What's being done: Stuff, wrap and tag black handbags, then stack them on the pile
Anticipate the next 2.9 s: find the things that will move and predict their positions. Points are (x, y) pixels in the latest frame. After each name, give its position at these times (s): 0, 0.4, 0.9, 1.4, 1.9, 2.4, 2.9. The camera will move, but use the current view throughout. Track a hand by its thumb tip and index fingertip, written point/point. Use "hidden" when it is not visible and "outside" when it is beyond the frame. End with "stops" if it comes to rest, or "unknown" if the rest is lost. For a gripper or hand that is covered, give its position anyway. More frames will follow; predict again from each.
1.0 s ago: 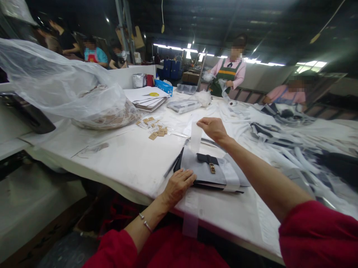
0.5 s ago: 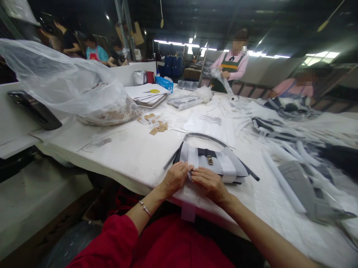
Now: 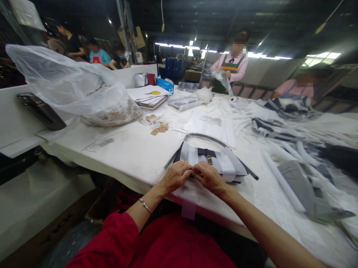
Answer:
piece of clear tape: (189, 207) (189, 207) (189, 207) (189, 207) (188, 211) (193, 189) (192, 164)
left hand: (191, 171)/(194, 171) (190, 167)/(190, 171) (190, 170)/(187, 171) (188, 169)/(192, 168) (189, 171)/(194, 171) (188, 178)/(194, 174) (191, 166)/(190, 170)
right hand: (194, 172)/(194, 173) (196, 169)/(194, 170) (193, 172)/(193, 174) (191, 169)/(192, 174) (196, 207)/(185, 199) (196, 187)/(191, 188) (193, 157)/(196, 161)

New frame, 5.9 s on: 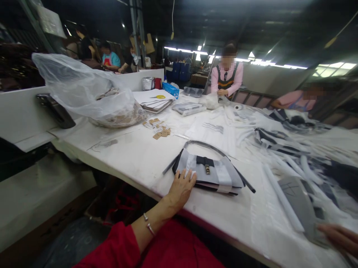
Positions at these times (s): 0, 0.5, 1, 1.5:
piece of clear tape: hidden (188, 165) (187, 154) (189, 156)

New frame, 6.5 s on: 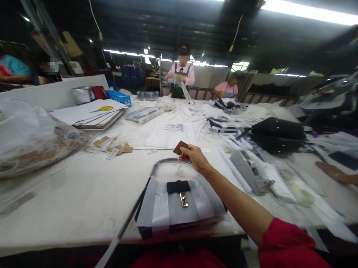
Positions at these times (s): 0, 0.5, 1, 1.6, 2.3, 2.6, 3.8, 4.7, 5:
brown hang tag with string: (181, 148) (183, 150) (174, 151) (165, 156) (169, 191) (162, 197) (169, 203) (165, 191) (172, 182)
right hand: (178, 148)/(179, 149) (181, 150)/(181, 151) (175, 151)/(173, 151) (164, 158)/(164, 155) (166, 184)/(165, 188) (169, 184)/(174, 192) (166, 184)/(172, 197) (160, 168)/(163, 170) (158, 175)/(158, 172)

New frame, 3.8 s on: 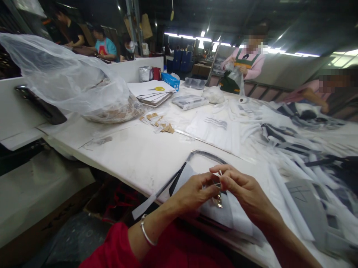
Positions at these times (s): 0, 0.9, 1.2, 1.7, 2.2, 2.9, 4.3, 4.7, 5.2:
black handbag with gold clasp: (213, 205) (213, 205) (213, 201) (214, 203) (214, 201) (212, 201) (212, 200) (210, 199) (200, 187)
brown hang tag with string: (215, 195) (209, 182) (208, 175) (203, 171) (196, 167) (186, 159) (180, 152) (174, 160) (167, 151)
left hand: (224, 190)/(227, 189) (197, 166)/(201, 167) (185, 160)/(186, 162) (188, 159)/(190, 155) (182, 156)/(182, 158) (185, 155)/(186, 155) (176, 150)/(174, 152) (172, 160)/(170, 163) (165, 144)/(160, 149)
right hand: (220, 177)/(220, 191) (210, 158)/(209, 160) (196, 162)/(196, 160) (189, 163)/(188, 162) (191, 164)/(190, 161) (189, 158)/(189, 155) (188, 161)/(188, 158) (188, 161)/(185, 157) (197, 160)/(193, 155)

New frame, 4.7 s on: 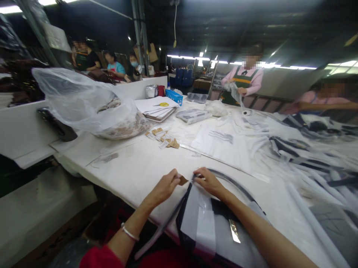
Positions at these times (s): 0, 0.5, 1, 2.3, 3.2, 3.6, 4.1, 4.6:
black handbag with gold clasp: (225, 228) (213, 213) (221, 205) (225, 207) (230, 210) (230, 210) (230, 210) (226, 212)
brown hang tag with string: (182, 180) (175, 169) (196, 157) hidden hidden hidden hidden hidden
coiled wrapped shoulder strap: hidden hidden hidden hidden outside outside (221, 175) (221, 177)
left hand: (181, 180)/(179, 183) (173, 161)/(168, 167) (199, 154)/(194, 152) unknown
right hand: (197, 180)/(194, 175) (207, 179)/(202, 174) (209, 218)/(194, 208) (205, 223)/(204, 196) outside outside (235, 189)/(225, 181) (234, 215)/(228, 200)

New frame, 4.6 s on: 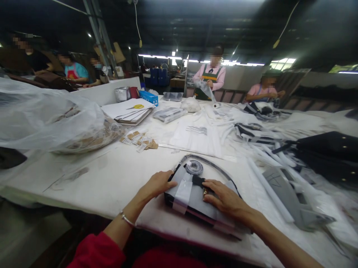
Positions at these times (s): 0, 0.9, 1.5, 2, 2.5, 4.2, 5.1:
piece of clear tape: hidden hidden hidden hidden hidden (328, 239) (281, 189)
left hand: (175, 184)/(175, 177) (189, 164)/(188, 156) (191, 159)/(188, 160) (193, 159)/(188, 160) (194, 158)/(189, 160) (193, 160)/(189, 159) (189, 162)/(187, 160)
right hand: (205, 197)/(201, 186) (190, 161)/(189, 155) (196, 163)/(197, 158) (340, 247)/(327, 241) (325, 225)/(328, 224) (332, 267)/(319, 258) (287, 203)/(282, 192)

